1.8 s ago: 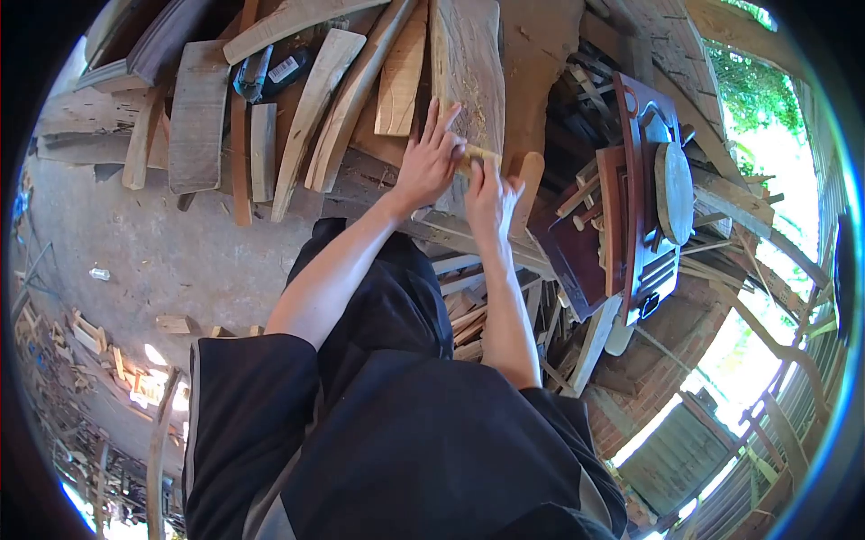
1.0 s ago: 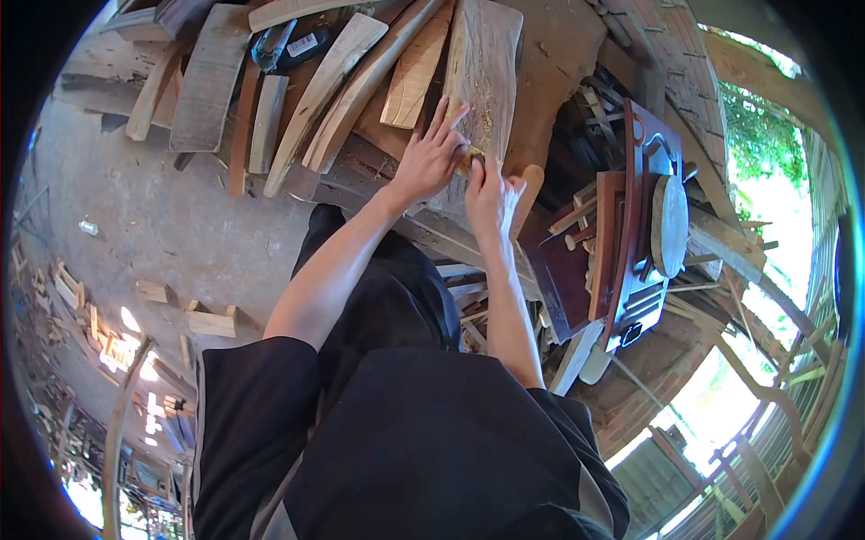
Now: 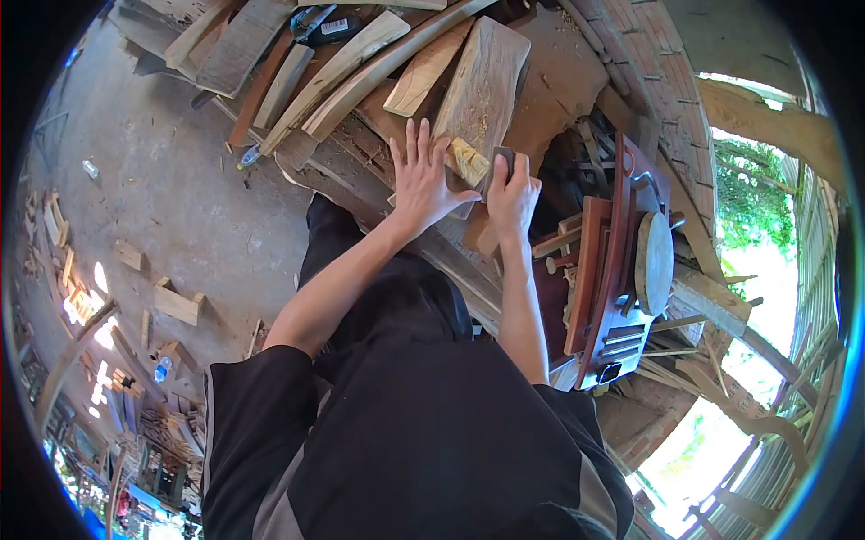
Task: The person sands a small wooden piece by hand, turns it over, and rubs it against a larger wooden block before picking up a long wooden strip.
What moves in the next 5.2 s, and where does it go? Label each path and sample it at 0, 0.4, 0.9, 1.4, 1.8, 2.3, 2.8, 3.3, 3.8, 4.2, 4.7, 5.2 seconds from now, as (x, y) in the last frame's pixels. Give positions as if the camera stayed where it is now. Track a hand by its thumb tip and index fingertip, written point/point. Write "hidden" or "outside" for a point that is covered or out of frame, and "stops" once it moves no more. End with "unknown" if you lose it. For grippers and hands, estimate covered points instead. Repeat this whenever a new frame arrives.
small yellow carved wooden piece: (466, 161) (453, 152) (452, 151) (449, 171) (454, 165) (456, 171) (459, 161) (451, 152) stops
dark folded sandpaper: (501, 165) (470, 141) (467, 133) (484, 171) (478, 157) (481, 179) (479, 151) (477, 150) (478, 152) (481, 148) (471, 163) (477, 160)
left hand: (474, 191)/(446, 139) (469, 183)/(454, 139) (468, 184)/(449, 141) (424, 164)/(427, 137) (447, 145)/(428, 135) (450, 160)/(439, 147) (455, 150)/(446, 139) (458, 153)/(460, 128) stops
right hand: (500, 157)/(507, 162) (467, 142)/(472, 143) (463, 133)/(469, 134) (481, 161)/(489, 165) (475, 151)/(485, 152) (480, 168)/(486, 173) (473, 149)/(480, 151) (472, 151)/(476, 155) (474, 151)/(477, 157) (479, 150)/(481, 158) (469, 160)/(472, 166) (474, 159)/(475, 166)

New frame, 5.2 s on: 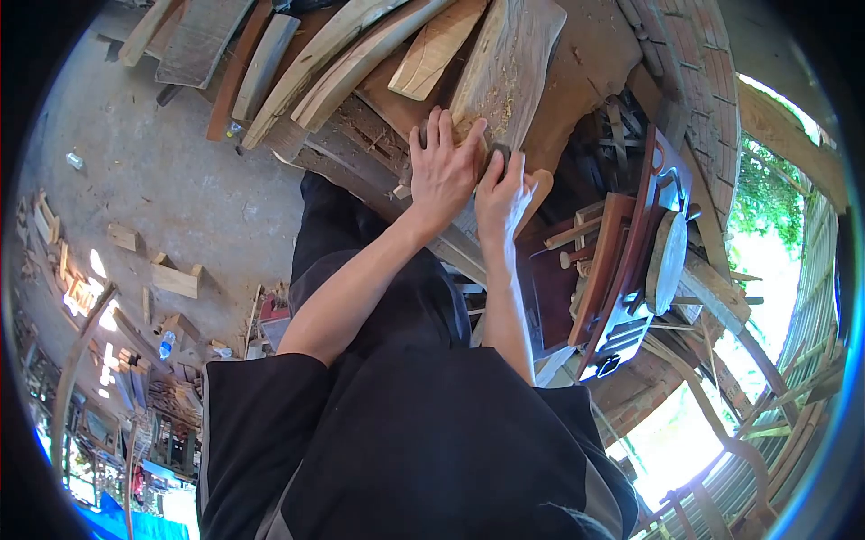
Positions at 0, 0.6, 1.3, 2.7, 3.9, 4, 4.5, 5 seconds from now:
small yellow carved wooden piece: (469, 140) (470, 140) (467, 140) (480, 160) (513, 142) (509, 152) (477, 154) (468, 145)
dark folded sandpaper: (499, 154) (501, 147) (488, 158) (525, 167) (494, 240) (498, 242) (507, 228) (490, 140)
left hand: (479, 149)/(480, 118) (481, 152)/(479, 119) (477, 148)/(480, 118) (474, 146)/(478, 115) (495, 168)/(511, 150) (483, 167)/(506, 157) (466, 158)/(456, 136) (461, 166)/(459, 133)
right hand: (497, 154)/(497, 161) (497, 145)/(501, 152) (487, 157)/(491, 159) (528, 160)/(529, 165) (496, 234)/(497, 237) (501, 236)/(501, 240) (507, 224)/(509, 228) (484, 149)/(488, 147)

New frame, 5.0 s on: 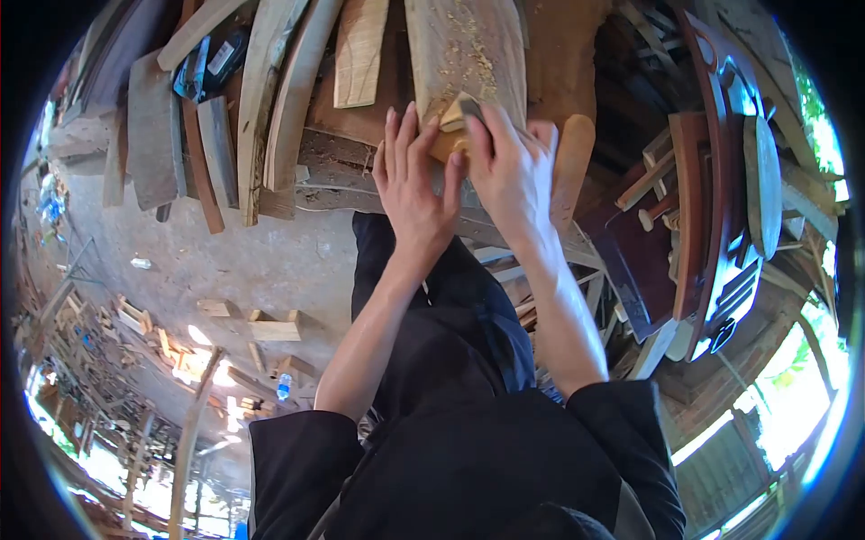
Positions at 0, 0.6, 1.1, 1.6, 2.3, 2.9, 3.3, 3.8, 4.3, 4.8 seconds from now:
dark folded sandpaper: (470, 111) (469, 107) (476, 119) (478, 110) (486, 122) (479, 114) (499, 113) (510, 88) hidden hidden
right hand: (467, 126)/(472, 121) (467, 106)/(473, 110) (469, 123)/(477, 110) (467, 115)/(476, 103) (474, 115)/(485, 114) (476, 111)/(485, 104) (493, 114)/(501, 107) (515, 77)/(527, 57) (482, 132)/(479, 94) (479, 133)/(474, 100)

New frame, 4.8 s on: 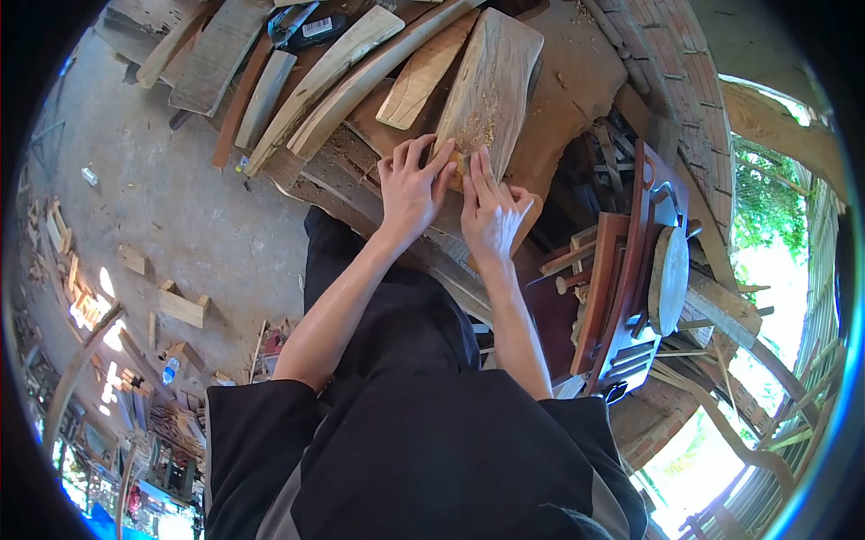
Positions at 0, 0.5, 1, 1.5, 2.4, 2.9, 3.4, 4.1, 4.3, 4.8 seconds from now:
small yellow carved wooden piece: (458, 167) (458, 169) (461, 170) (457, 165) (481, 172) (535, 251) (565, 302) (569, 328) (559, 320) (577, 297)
dark folded sandpaper: hidden hidden hidden hidden (517, 246) (571, 236) (578, 254) (590, 294) hidden hidden
left hand: (452, 167)/(452, 142) (451, 167)/(452, 141) (450, 167)/(453, 140) (453, 168)/(455, 141) (469, 185)/(474, 185) (546, 218)/(542, 193) (583, 307)/(601, 247) (572, 365)/(618, 282) (561, 358)/(600, 281) (579, 322)/(602, 240)
right hand: (469, 181)/(476, 157) (467, 180)/(475, 157) (467, 184)/(479, 163) (466, 179)/(476, 158) (516, 250)/(529, 234) (563, 256)/(553, 235) (571, 318)/(555, 280) (592, 331)/(572, 288) (579, 323)/(551, 303) (566, 339)/(538, 319)

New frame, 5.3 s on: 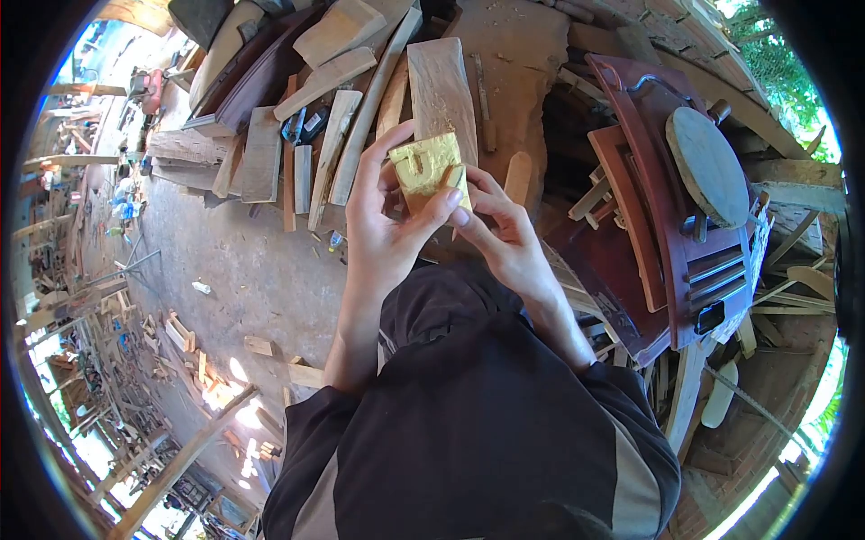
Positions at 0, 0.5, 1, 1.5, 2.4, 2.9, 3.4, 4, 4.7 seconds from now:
small yellow carved wooden piece: (430, 171) (394, 178) (409, 170) (401, 183) (409, 190) (411, 181) (415, 190) (431, 179) (432, 193)
dark folded sandpaper: hidden (467, 184) (487, 165) (456, 198) (445, 179) (452, 169) (461, 179) (451, 201) (466, 200)
left hand: (453, 189)/(410, 124) (391, 155)/(372, 134) (422, 173)/(391, 120) (346, 147)/(408, 138) (362, 149)/(411, 146) (364, 144)/(410, 140) (370, 149)/(415, 144) (385, 144)/(433, 143) (394, 145)/(436, 148)
right hand: (451, 217)/(443, 219) (453, 213)/(452, 197) (487, 182)/(494, 147) (454, 224)/(456, 164) (441, 224)/(431, 178) (450, 203)/(444, 156) (465, 195)/(461, 149) (464, 223)/(459, 172) (467, 227)/(463, 175)

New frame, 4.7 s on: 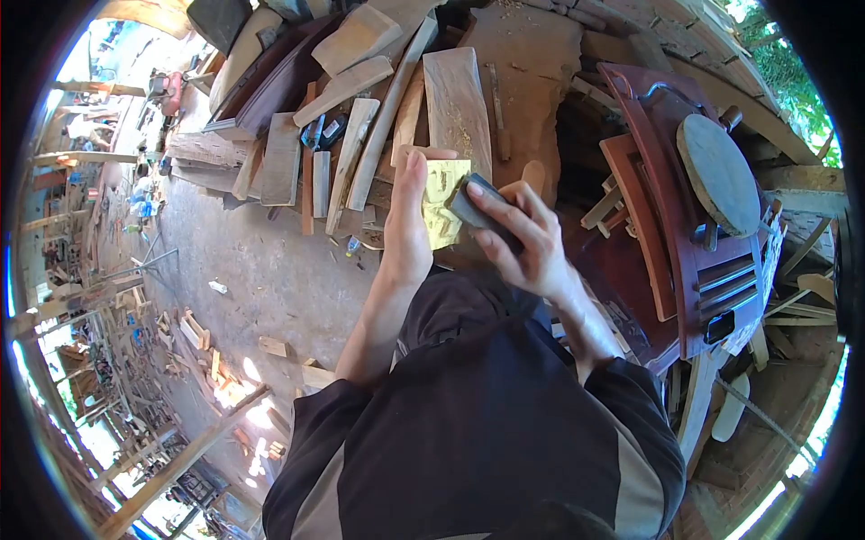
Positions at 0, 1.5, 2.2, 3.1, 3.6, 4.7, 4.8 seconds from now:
small yellow carved wooden piece: (443, 200) (436, 203) (429, 184) (438, 151) (422, 149) (417, 152) (403, 141)
dark folded sandpaper: (476, 207) (515, 173) (447, 184) (448, 135) (432, 135) (431, 145) (413, 181)
left hand: (407, 154)/(447, 156) (391, 160)/(435, 158) (387, 158)/(427, 146) (412, 154)/(419, 101) (387, 146)/(401, 98) (385, 159)/(389, 109) (378, 155)/(384, 107)
right hand: (477, 233)/(473, 183) (509, 199)/(516, 148) (442, 221)/(456, 153) (451, 202)/(463, 112) (425, 207)/(452, 112) (424, 192)/(445, 114) (414, 222)/(431, 143)

